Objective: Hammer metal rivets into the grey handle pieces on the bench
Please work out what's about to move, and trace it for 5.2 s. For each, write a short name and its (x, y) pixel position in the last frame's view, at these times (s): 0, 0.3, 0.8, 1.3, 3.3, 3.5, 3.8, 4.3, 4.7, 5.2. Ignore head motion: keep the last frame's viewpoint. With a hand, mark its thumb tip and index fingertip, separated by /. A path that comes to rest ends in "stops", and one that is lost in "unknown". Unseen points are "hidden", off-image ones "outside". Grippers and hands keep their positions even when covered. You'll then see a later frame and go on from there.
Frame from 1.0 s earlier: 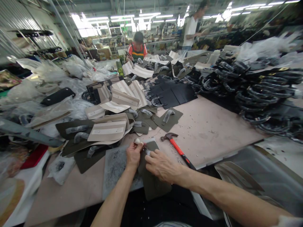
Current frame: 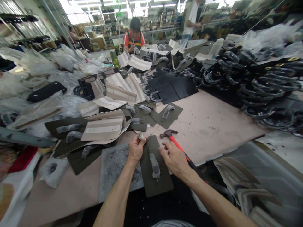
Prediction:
red-handled claw hammer: (176, 143) (176, 143) (172, 127) (188, 112) hidden (174, 143) stops
metal rivet punch: (141, 137) (142, 137) (147, 138) (147, 140) (136, 141) (137, 140) (138, 136) (136, 135) (133, 136) (142, 135)
grey panel with wrapped handle: (167, 113) (167, 113) (167, 113) (167, 113) (167, 113) (167, 113) (166, 115) (161, 114) (152, 161) (152, 163)
left hand: (146, 139)/(145, 137) (147, 139)/(146, 137) (148, 142)/(150, 140) (148, 142)/(150, 141) (138, 142)/(140, 143) (137, 145)/(147, 145) (139, 137)/(138, 134) (140, 135)/(139, 136) (136, 137)/(135, 136) (146, 135)/(145, 133)
right hand: (161, 148)/(162, 144) (179, 150)/(181, 149) (172, 139)/(173, 146) (178, 129)/(177, 134) outside (107, 171)/(105, 166) (168, 113)/(171, 112) (164, 106)/(165, 103) (152, 160)/(150, 148) (150, 159)/(148, 150)

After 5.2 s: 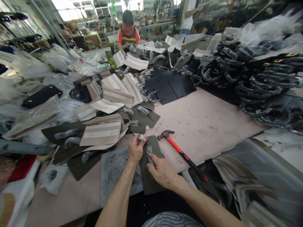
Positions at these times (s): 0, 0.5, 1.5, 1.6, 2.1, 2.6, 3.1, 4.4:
red-handled claw hammer: (173, 144) (173, 143) (173, 143) (173, 143) (174, 121) (181, 120) (170, 138) (174, 141)
grey panel with wrapped handle: (152, 165) (154, 166) (154, 166) (154, 166) (154, 166) (154, 166) (154, 166) (157, 172)
left hand: (146, 139)/(144, 137) (146, 139)/(145, 137) (147, 141)/(148, 140) (147, 142)/(148, 140) (147, 143)/(149, 140) (147, 143)/(149, 141) (147, 144)/(149, 140) (147, 141)/(146, 139)
right hand: (150, 163)/(148, 154) (178, 148)/(179, 143) (171, 149)/(171, 142) (177, 149)/(178, 147) (174, 135)/(176, 142) (175, 130)/(174, 135) (173, 146)/(173, 142) (151, 157)/(153, 162)

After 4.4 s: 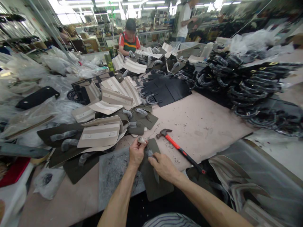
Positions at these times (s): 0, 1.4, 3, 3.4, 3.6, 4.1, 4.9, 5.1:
red-handled claw hammer: (172, 141) (161, 142) hidden (172, 140) stops
metal rivet punch: (141, 141) (146, 143) hidden hidden (137, 143) (125, 146) (143, 141) (144, 141)
grey panel with wrapped handle: (143, 115) (143, 115) (143, 115) (143, 115) (143, 115) (153, 147) (157, 170) (157, 170)
left hand: (145, 141)/(144, 140) (147, 146)/(149, 145) unknown
right hand: (150, 157)/(152, 162) (169, 148)/(175, 152) unknown

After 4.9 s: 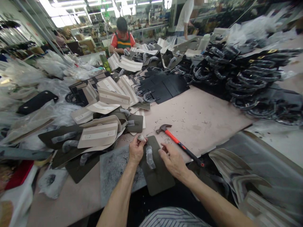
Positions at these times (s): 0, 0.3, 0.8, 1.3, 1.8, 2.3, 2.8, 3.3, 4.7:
red-handled claw hammer: (172, 137) (171, 137) (171, 126) (169, 132) (168, 138) (169, 140) (169, 140) (169, 140) (238, 71)
metal rivet punch: (141, 139) (142, 138) (146, 139) (146, 140) (146, 140) (134, 136) (132, 137) (139, 140) (144, 142)
left hand: (145, 139)/(144, 138) (146, 140)/(146, 138) (147, 143)/(149, 141) (147, 143)/(149, 142) (147, 144)/(149, 141) (137, 135)/(137, 136) (137, 138)/(135, 137) (143, 142)/(143, 140) (145, 145)/(147, 143)
right hand: (161, 150)/(160, 145) (176, 145)/(177, 142) (171, 140)/(174, 145) unknown

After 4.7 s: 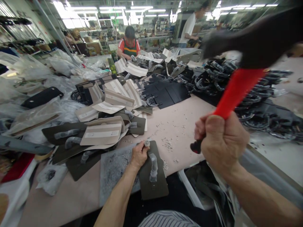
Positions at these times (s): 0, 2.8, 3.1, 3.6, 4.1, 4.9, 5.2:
red-handled claw hammer: (237, 88) hidden (172, 145) stops
metal rivet punch: (147, 144) (137, 146) (136, 144) (132, 140) (136, 143) (139, 144) (140, 145)
grey panel with wrapped handle and beige backing: (101, 134) (102, 142) (121, 119) (150, 165) (148, 175) (150, 173) (152, 173)
left hand: (147, 148)/(149, 146) (141, 147)/(141, 144) (139, 146)/(139, 143) (136, 143)/(135, 142) (141, 145)/(140, 145) (143, 147)/(143, 146) (143, 148)/(144, 147)
right hand: (197, 127)/(193, 132) (105, 142)/(110, 140) (128, 129)/(125, 124) (140, 199)/(139, 182) (145, 174)/(143, 164) (155, 161)/(153, 152) (175, 149)/(176, 144)

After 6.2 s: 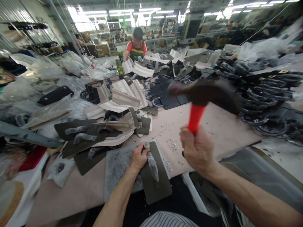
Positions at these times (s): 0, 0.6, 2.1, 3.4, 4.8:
red-handled claw hammer: (196, 115) (172, 142) (175, 142) (181, 132) hidden
grey panel with wrapped handle and beige backing: (155, 173) (155, 173) (155, 173) (155, 173) (138, 125)
left hand: (148, 149)/(149, 146) (148, 149)/(150, 146) (151, 142)/(150, 141) (152, 146)/(154, 145) unknown
right hand: (180, 133)/(177, 139) (169, 155)/(163, 144) (179, 150)/(181, 147) (188, 138)/(189, 144) (141, 151)/(139, 147)

